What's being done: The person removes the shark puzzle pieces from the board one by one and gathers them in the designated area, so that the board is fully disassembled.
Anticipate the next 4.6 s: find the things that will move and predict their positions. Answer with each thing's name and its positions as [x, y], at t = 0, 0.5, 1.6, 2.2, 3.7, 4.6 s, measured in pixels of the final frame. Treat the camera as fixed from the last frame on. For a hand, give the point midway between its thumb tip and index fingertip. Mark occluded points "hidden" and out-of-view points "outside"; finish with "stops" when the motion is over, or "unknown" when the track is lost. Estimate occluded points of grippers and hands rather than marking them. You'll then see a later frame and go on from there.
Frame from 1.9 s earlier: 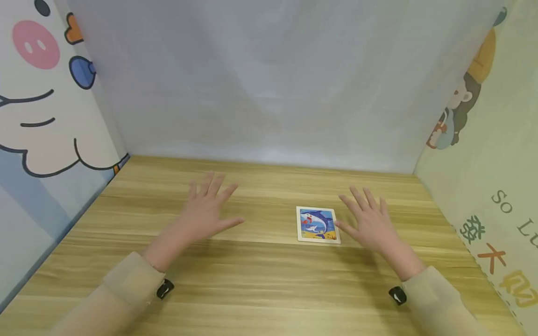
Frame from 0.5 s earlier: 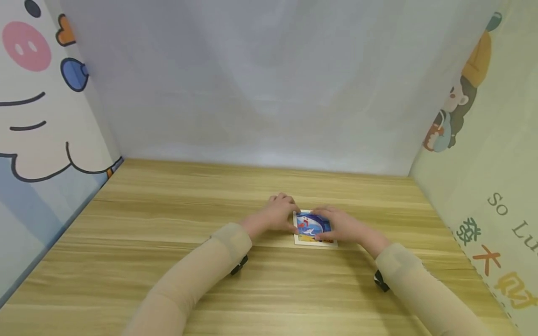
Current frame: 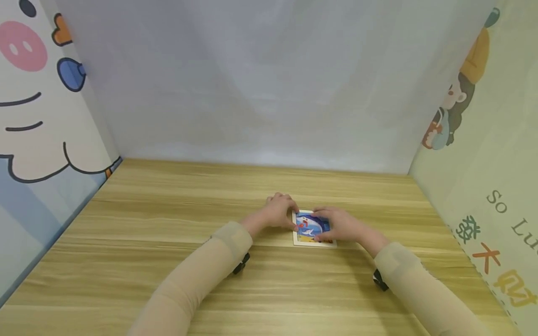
light blue and white shark snout puzzle piece: [301, 217] [302, 218] [295, 202] [265, 187] [236, 201] hidden
left hand: [294, 217] [295, 217] [286, 197] [260, 182] [233, 195] [273, 197]

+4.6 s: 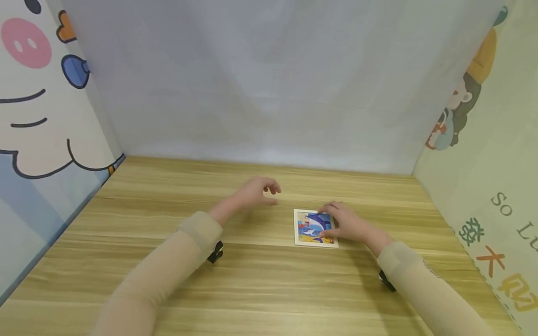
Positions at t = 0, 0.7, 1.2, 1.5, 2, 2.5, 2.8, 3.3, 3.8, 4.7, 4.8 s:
left hand: [276, 195] [299, 213] [302, 217] [302, 217] [303, 214] [305, 212] [305, 211] [305, 212] [305, 212] [301, 206] [299, 206]

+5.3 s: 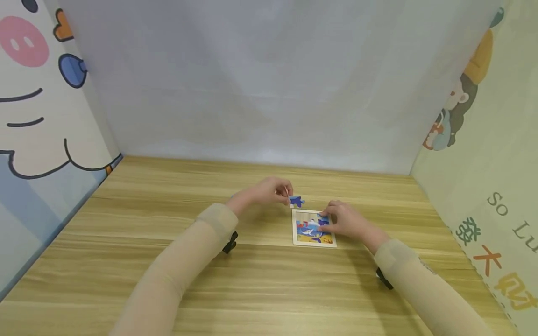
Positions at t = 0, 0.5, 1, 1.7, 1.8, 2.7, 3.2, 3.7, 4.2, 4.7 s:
dark blue shark back puzzle piece: [295, 202] [272, 194] [258, 198] stops
left hand: [286, 199] [265, 191] [252, 194] [256, 193] [258, 191] [310, 209] [313, 218] [313, 218] [314, 211] [315, 207]

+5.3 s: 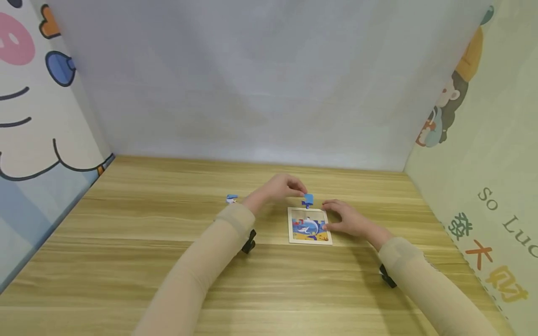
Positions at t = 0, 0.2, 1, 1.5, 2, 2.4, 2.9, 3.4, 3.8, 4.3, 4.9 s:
sky blue corner puzzle piece: [308, 200] [300, 197] [279, 201] [274, 202] stops
left hand: [300, 193] [293, 190] [272, 194] [269, 195] [282, 200] [291, 214] [291, 222] [291, 222] [291, 222] [292, 220] [290, 214]

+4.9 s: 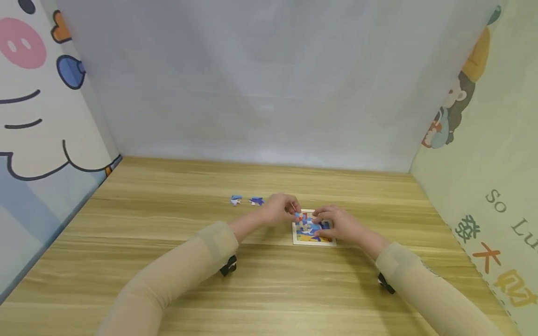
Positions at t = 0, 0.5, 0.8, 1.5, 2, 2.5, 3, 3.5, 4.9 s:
blue and red puzzle piece: [302, 218] [287, 218] [270, 216] [236, 213] [233, 216] stops
left hand: [293, 215] [279, 213] [264, 211] [232, 207] [230, 212] [231, 210] [255, 201] [281, 200] [305, 221]

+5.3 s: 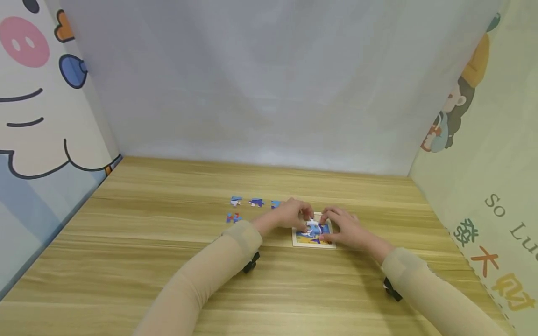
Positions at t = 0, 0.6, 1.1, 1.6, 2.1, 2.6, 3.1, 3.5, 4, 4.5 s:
white and blue shark belly puzzle piece: [314, 226] [314, 224] [310, 220] [293, 215] [269, 213] [255, 216] stops
left hand: [305, 221] [306, 217] [303, 212] [287, 206] [265, 204] [251, 207] [251, 209] [252, 206] [267, 201] [292, 203]

